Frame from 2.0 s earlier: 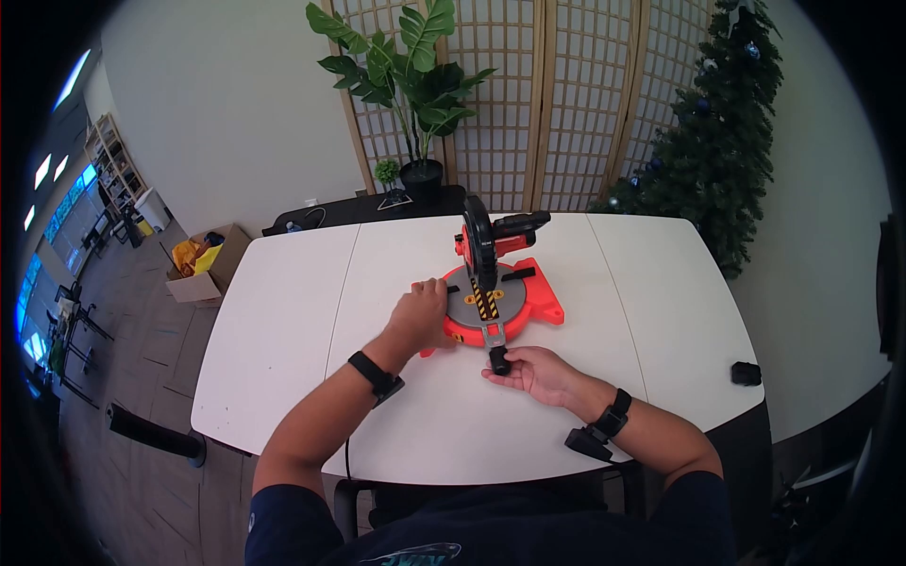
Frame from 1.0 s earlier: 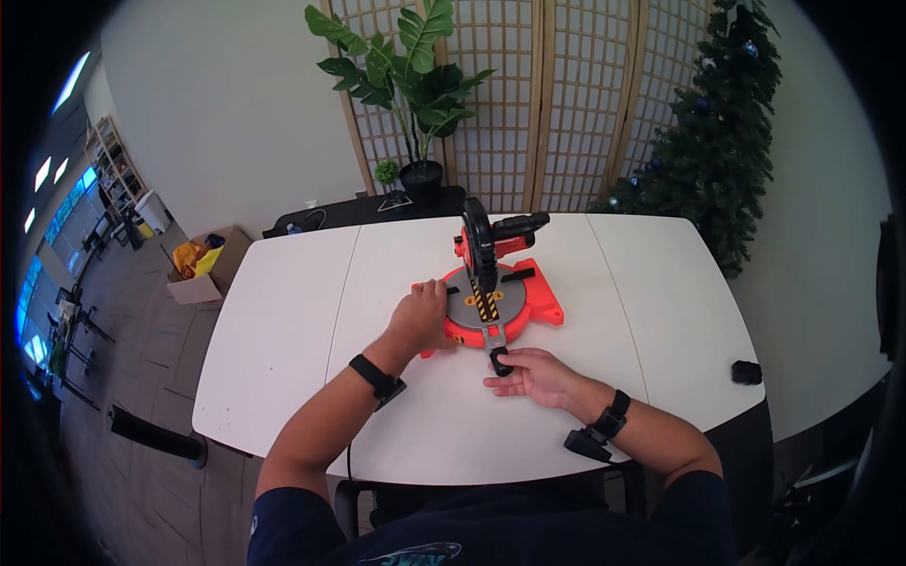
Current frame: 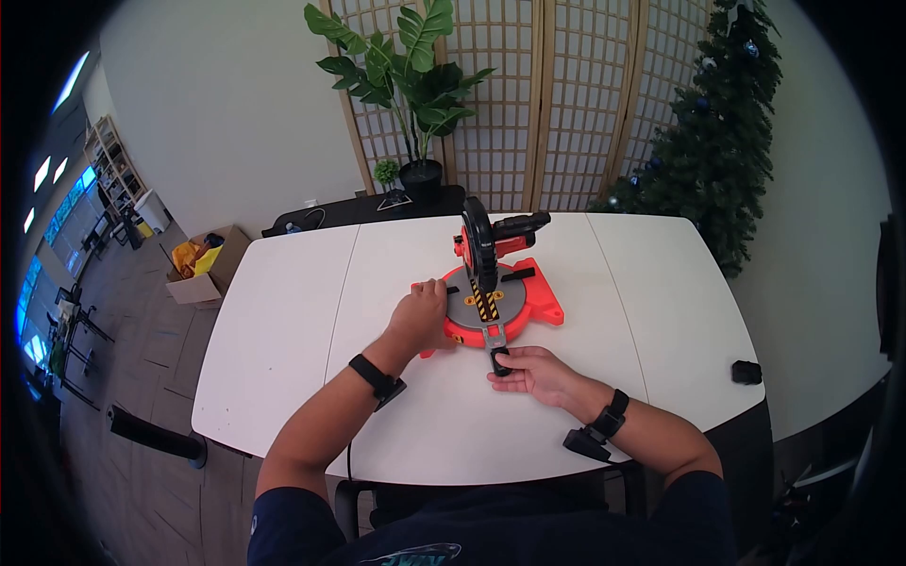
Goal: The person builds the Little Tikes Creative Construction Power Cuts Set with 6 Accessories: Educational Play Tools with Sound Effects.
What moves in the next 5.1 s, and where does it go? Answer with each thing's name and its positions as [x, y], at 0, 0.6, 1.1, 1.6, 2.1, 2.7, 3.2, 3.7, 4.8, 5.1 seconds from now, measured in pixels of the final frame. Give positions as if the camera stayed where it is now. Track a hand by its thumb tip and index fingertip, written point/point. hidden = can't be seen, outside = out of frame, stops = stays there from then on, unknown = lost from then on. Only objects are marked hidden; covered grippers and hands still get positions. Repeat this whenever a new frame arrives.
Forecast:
right hand: [499, 351]/[495, 354] [502, 349]/[498, 355] [502, 348]/[498, 354] [503, 350]/[500, 353] [496, 353]/[491, 355] [503, 350]/[494, 357] [500, 353]/[492, 360] [503, 350]/[491, 361] [523, 362]/[532, 339] [541, 327]/[541, 278]

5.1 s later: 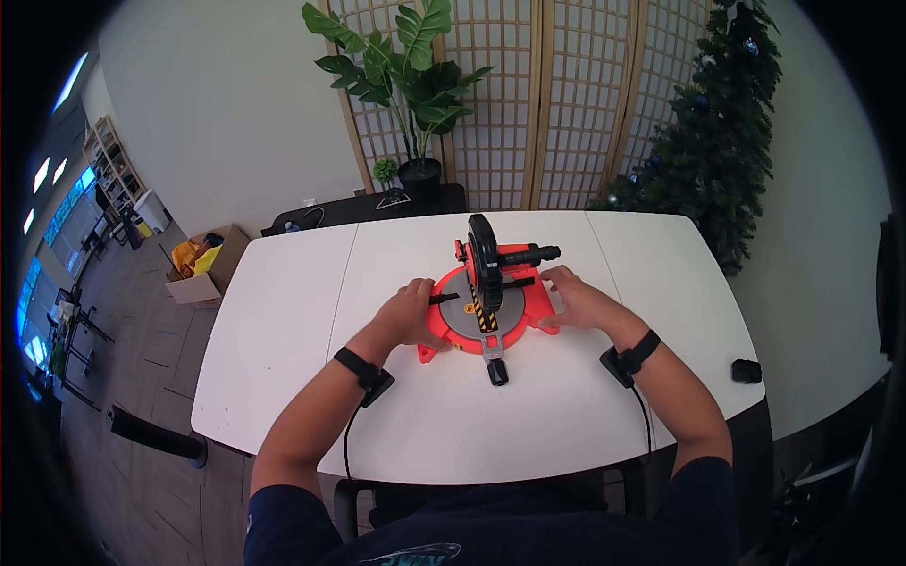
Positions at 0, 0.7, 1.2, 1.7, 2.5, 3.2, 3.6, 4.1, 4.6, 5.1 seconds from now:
red and black toy miter saw: [487, 300] [488, 301] [487, 304] [488, 324] [488, 333] stops
small black screw knob: [497, 372] [498, 372] [494, 378] [490, 403] [491, 413] stops
black toy battery pack: [746, 371] [746, 371] [746, 371] [746, 371] [746, 371] [746, 371] [746, 371] [743, 369] [743, 345] [715, 286]
left hand: [444, 348]/[430, 282] [442, 349]/[432, 282] [441, 348]/[431, 282] [440, 366]/[434, 298] [424, 370]/[412, 307] [307, 357]/[293, 325] [255, 354]/[240, 329] [252, 375]/[237, 350] [255, 378]/[239, 355] [274, 358]/[265, 329]
right hand: [540, 325]/[540, 276] [537, 327]/[524, 271] [537, 331]/[528, 276] [539, 356]/[528, 298] [553, 355]/[552, 306] [677, 333]/[679, 320] [722, 364]/[729, 325] [738, 388]/[745, 347] [738, 358]/[747, 332] [711, 314]/[713, 265]

